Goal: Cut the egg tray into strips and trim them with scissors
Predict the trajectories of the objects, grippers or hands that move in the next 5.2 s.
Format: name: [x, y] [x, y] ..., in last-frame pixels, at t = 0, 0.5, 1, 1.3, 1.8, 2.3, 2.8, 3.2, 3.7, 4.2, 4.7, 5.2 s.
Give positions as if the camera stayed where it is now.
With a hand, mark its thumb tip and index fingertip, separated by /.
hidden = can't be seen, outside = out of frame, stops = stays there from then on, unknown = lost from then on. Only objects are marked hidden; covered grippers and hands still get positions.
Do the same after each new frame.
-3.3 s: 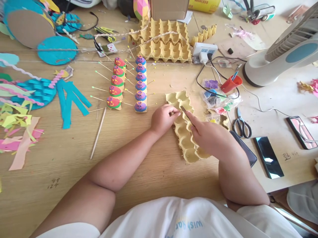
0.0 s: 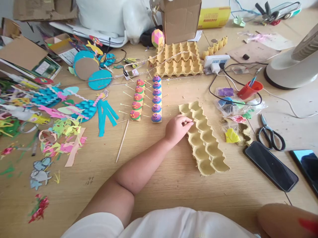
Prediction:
red utility knife: hidden hidden [236, 116] [210, 126] [202, 127] [202, 131] [201, 131] [202, 131] [201, 132] [199, 131] [199, 130] [197, 129]
left hand: [191, 123]/[191, 122] [191, 123]/[191, 123] [191, 123]/[191, 123] [190, 123]/[191, 122] [190, 118]/[190, 114] [186, 118]/[189, 114] [186, 118]/[187, 116] stops

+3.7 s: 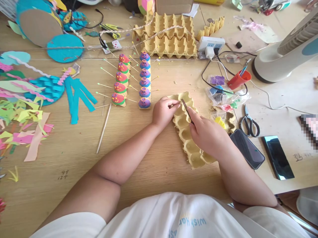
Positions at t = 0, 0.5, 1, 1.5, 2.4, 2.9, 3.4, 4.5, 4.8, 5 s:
red utility knife: [192, 120] [191, 118] [191, 118] [189, 116] [192, 119] [191, 119] [190, 117] [194, 125] [196, 126] [200, 120]
right hand: [192, 124]/[189, 107] [191, 122]/[188, 107] [190, 122]/[188, 105] [190, 122]/[188, 105] [191, 123]/[189, 106] [190, 123]/[189, 106] [191, 124]/[189, 107] [196, 131]/[192, 114] [198, 130]/[195, 112] [201, 125]/[199, 108]

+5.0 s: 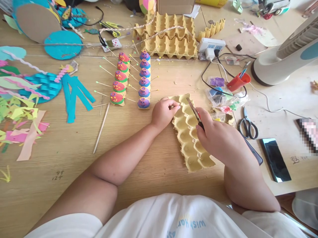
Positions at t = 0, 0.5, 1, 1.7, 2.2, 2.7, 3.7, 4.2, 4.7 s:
red utility knife: [200, 121] [194, 122] [194, 122] [190, 119] [191, 122] [189, 118] [188, 120] [191, 124] [188, 119]
right hand: [200, 126]/[199, 110] [194, 126]/[192, 111] [194, 127]/[192, 110] [191, 126]/[190, 108] stops

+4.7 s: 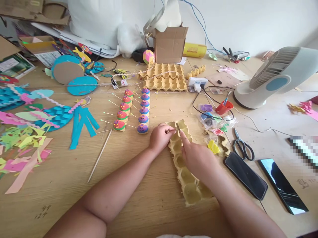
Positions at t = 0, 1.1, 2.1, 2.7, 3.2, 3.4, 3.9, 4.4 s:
right hand: [186, 150]/[183, 134] [188, 153]/[183, 134] [192, 157]/[183, 137] [187, 151]/[183, 133] [189, 155]/[183, 134] [188, 154]/[183, 133] [190, 156]/[183, 134] [188, 153]/[183, 132]

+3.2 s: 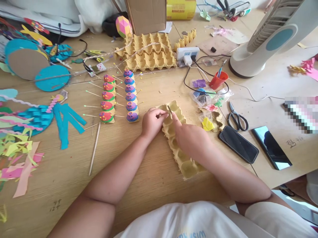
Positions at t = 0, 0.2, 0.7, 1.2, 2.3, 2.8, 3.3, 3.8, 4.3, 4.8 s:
right hand: [183, 136]/[176, 116] [182, 135]/[176, 115] [184, 136]/[175, 117] [182, 134]/[176, 114] [181, 134]/[175, 114] [181, 133]/[176, 114] [181, 134]/[176, 116] [179, 129]/[175, 113] [182, 133]/[178, 115] [181, 135]/[175, 115]

